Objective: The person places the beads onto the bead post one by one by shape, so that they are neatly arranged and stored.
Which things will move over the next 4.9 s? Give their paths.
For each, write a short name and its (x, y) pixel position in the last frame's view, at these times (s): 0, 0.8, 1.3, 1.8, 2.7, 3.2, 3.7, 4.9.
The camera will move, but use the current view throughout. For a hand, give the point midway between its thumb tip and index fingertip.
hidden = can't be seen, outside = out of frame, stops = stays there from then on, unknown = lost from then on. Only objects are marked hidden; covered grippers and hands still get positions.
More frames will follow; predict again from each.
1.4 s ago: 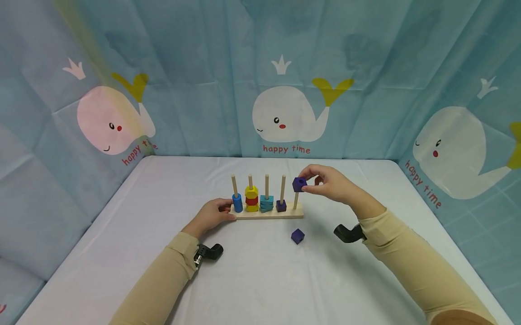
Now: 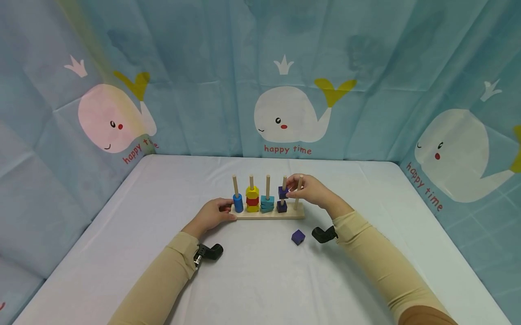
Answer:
purple cube bead: (298, 237) (298, 237) (298, 237) (298, 237) (301, 241) (301, 216) (292, 176) (286, 172)
right hand: (281, 192) (279, 203) (291, 203) (296, 227) (296, 243) (297, 219) (288, 177) (281, 174)

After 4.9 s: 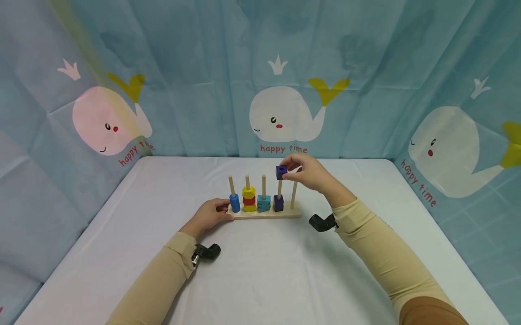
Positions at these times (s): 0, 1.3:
purple cube bead: (282, 172) (279, 194)
right hand: (276, 173) (278, 193)

